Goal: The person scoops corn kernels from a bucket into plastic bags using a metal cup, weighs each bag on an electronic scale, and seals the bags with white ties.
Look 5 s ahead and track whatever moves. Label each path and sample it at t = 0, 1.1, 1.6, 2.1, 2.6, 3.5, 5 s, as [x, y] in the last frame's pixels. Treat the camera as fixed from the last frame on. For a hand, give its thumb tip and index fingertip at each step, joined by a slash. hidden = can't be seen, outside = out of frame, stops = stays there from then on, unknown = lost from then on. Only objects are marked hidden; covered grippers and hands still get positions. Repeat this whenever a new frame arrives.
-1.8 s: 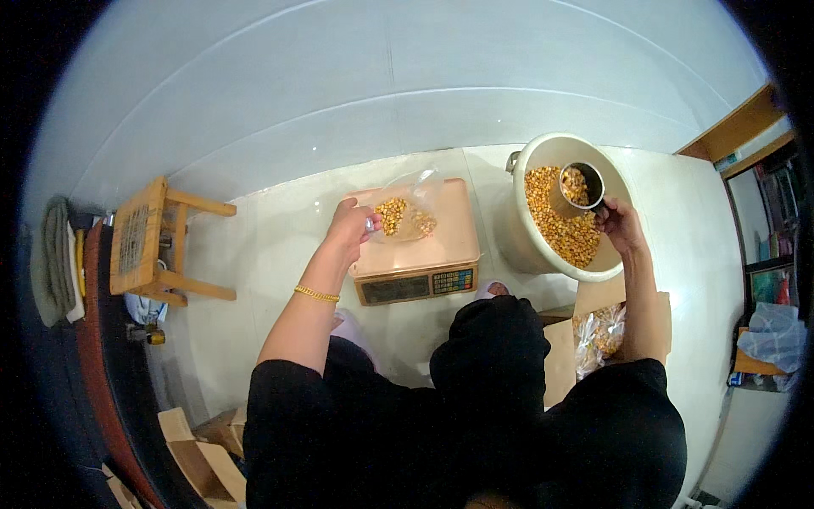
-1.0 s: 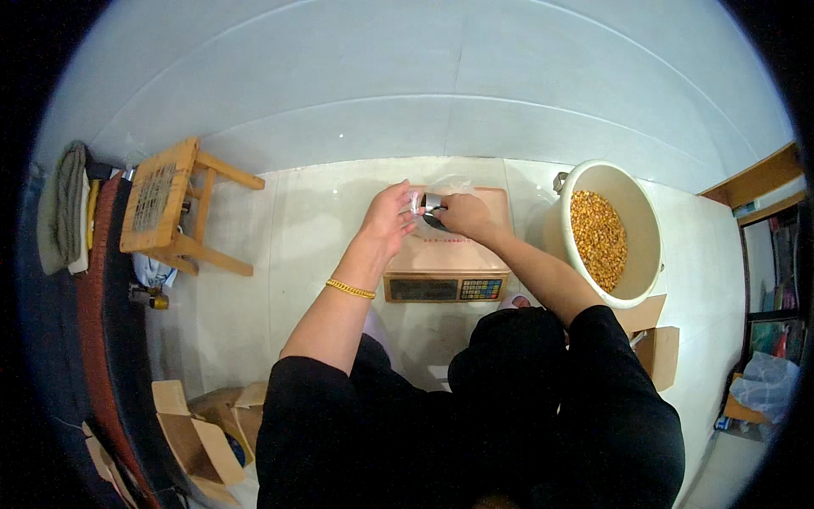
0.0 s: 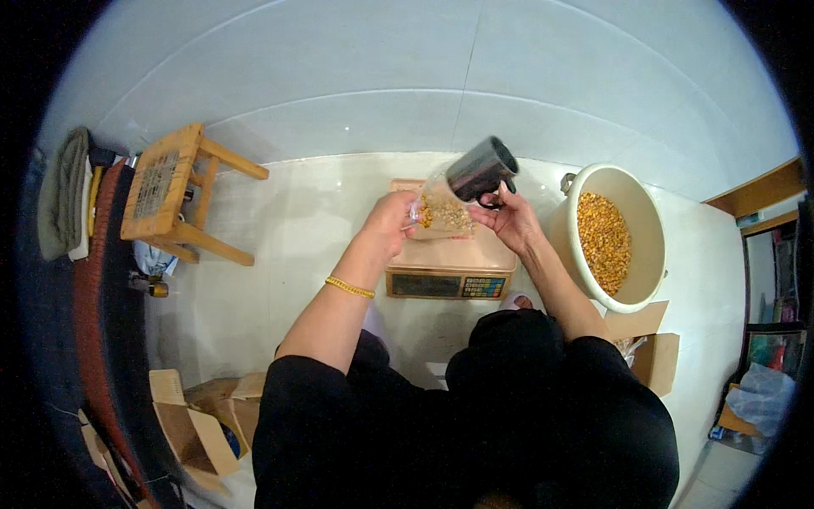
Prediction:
metal cup with black handle: [482, 169] [645, 245] [641, 249] [618, 235] [579, 245] [622, 204] [490, 186]
clear plastic bag of corn: [441, 210] [457, 217] [457, 217] [457, 217] [457, 217] [447, 214] [438, 214]
left hand: [415, 192]/[421, 198] [499, 184]/[493, 170] [506, 240]/[513, 206] [464, 339]/[471, 318] [446, 318]/[451, 297] [458, 223]/[444, 213] [542, 236]/[529, 221]
right hand: [497, 184]/[490, 189] [633, 271]/[627, 268] [650, 270]/[629, 274] [605, 249]/[610, 251] [576, 254]/[582, 256] [652, 233]/[642, 241] [488, 219]/[495, 212]

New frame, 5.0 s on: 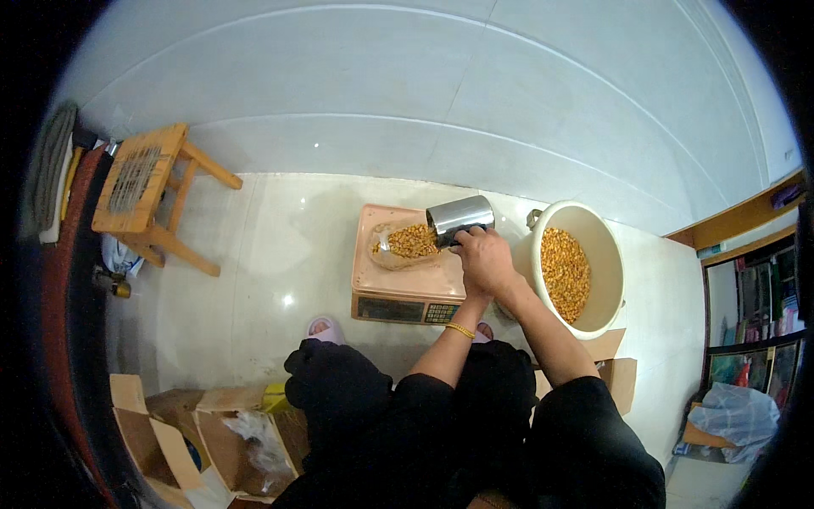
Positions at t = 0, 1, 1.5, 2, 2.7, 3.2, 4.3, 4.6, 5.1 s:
metal cup with black handle: [460, 218] [462, 219] [464, 215] [460, 218] [453, 218] [480, 210] [550, 285] stops
right hand: [457, 249]/[463, 243] [457, 248]/[465, 242] [456, 247]/[464, 241] [456, 252]/[464, 247] [452, 252]/[461, 248] [508, 228]/[502, 235] [454, 232]/[470, 215] [447, 235]/[452, 225] [413, 275]/[413, 264]

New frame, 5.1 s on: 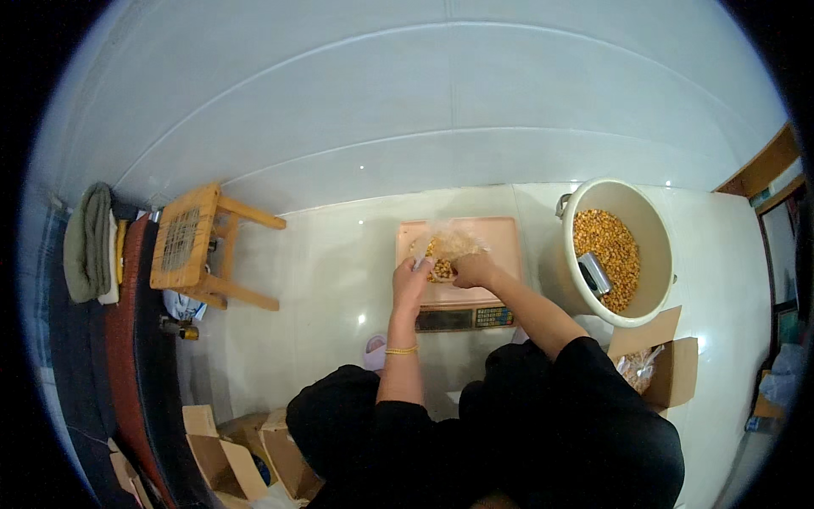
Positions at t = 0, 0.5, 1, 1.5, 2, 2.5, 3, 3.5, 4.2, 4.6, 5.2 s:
clear plastic bag of corn: [444, 255] [438, 253] [456, 247] [460, 255] [457, 270] [456, 267] [447, 263] [450, 266] stops
left hand: [427, 261]/[426, 269] [414, 258]/[406, 264] [404, 225]/[408, 230] [452, 248]/[454, 245] [443, 254]/[448, 245] [451, 248]/[454, 234] [449, 258]/[455, 260] [439, 244]/[443, 245] [437, 250]/[439, 251] [447, 251]/[452, 240] [457, 265]/[453, 260]
right hand: [457, 282]/[457, 271] [461, 261]/[469, 260] [508, 222]/[509, 227] [456, 262]/[449, 248] [454, 244]/[455, 261] [464, 241]/[459, 251] [465, 258]/[463, 251] [461, 258]/[466, 255] [483, 242]/[479, 250] [455, 263]/[455, 264] [459, 255]/[460, 254]

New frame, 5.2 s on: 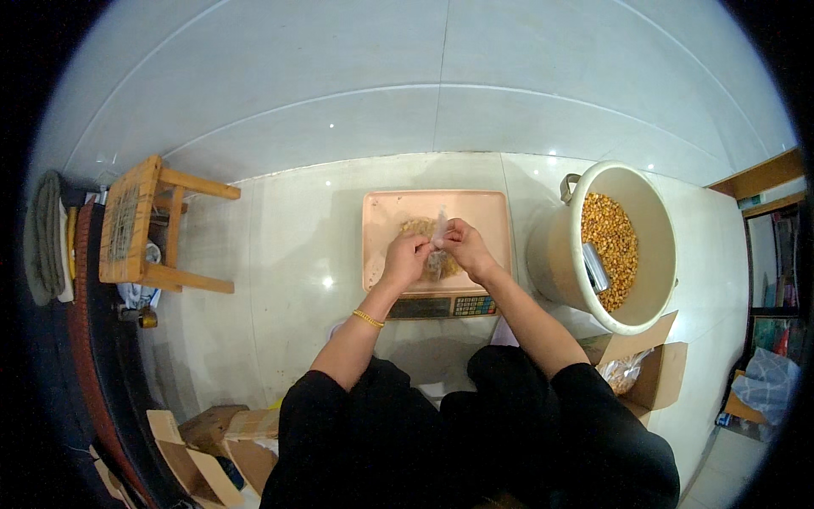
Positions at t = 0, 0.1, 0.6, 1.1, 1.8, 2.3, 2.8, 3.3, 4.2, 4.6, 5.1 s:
clear plastic bag of corn: [430, 251] [431, 251] [431, 248] [430, 248] [419, 249] [522, 235] [655, 396] [612, 367] hidden hidden hidden
left hand: [433, 249]/[428, 242] [431, 246]/[427, 243] [427, 249]/[429, 241] [425, 251]/[432, 246] [391, 238]/[394, 213] [309, 260]/[305, 235] [227, 386]/[223, 372] [237, 415]/[234, 400] unknown
right hand: [436, 238]/[437, 236] [442, 245]/[443, 236] [445, 245]/[445, 236] [444, 254]/[443, 248] [436, 259]/[435, 236] [556, 262]/[562, 236] [672, 396]/[680, 388] [625, 383]/[630, 371] [505, 465]/[502, 454] [564, 440]/[559, 430] [480, 368]/[469, 347]

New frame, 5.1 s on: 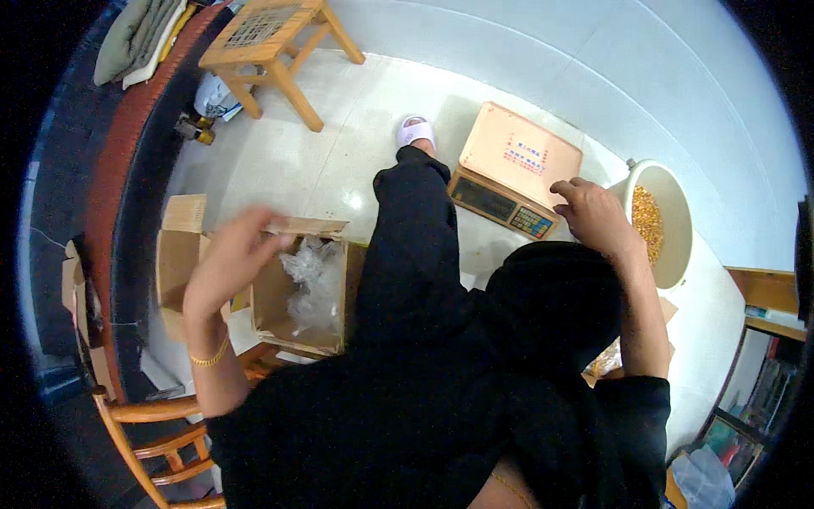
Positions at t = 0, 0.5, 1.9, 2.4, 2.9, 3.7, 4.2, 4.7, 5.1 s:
empty clear plastic bag: hidden [296, 270] [555, 146] [561, 120] [541, 142] [540, 139] [533, 132] [531, 76] [540, 140]
left hand: [285, 243]/[282, 223] [295, 280]/[271, 254] [535, 124]/[533, 121] [491, 99]/[491, 103] [525, 127]/[525, 130] [509, 127]/[506, 105] [483, 120]/[490, 100] [488, 110]/[493, 107] [519, 89]/[527, 89]
right hand: [564, 208]/[560, 191] [527, 203]/[521, 195] [568, 159]/[568, 153] [655, 162]/[643, 149] [546, 184]/[543, 185] [584, 182]/[575, 172] [587, 161]/[579, 152] [558, 164]/[556, 157] [572, 178]/[571, 174]

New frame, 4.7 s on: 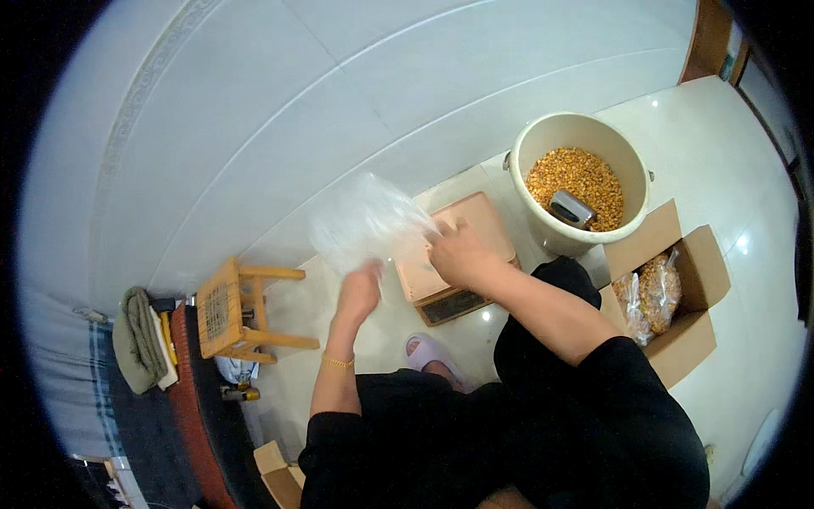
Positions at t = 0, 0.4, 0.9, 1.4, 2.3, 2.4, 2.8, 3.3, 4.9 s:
metal cup with black handle: [572, 210] [572, 210] [566, 206] [560, 203] [601, 183] [581, 210] [568, 216] [564, 186] [419, 253]
empty clear plastic bag: [366, 223] [413, 258] [431, 235] [393, 235] [424, 274] [421, 273] [430, 273] [450, 266] [343, 261]
left hand: [370, 272]/[375, 263] [362, 248]/[370, 237] [379, 238]/[387, 228] [403, 227]/[411, 218] [393, 224]/[402, 216] [396, 221]/[405, 215] [407, 218]/[413, 213] [415, 222]/[418, 214] [398, 224]/[401, 218]
right hand: [441, 258]/[438, 252] [464, 251]/[465, 247] [498, 199]/[496, 189] [552, 222]/[559, 226] [590, 214]/[596, 204] [580, 218]/[592, 211] [559, 210]/[567, 218] [580, 188]/[572, 197] [413, 243]/[423, 256]

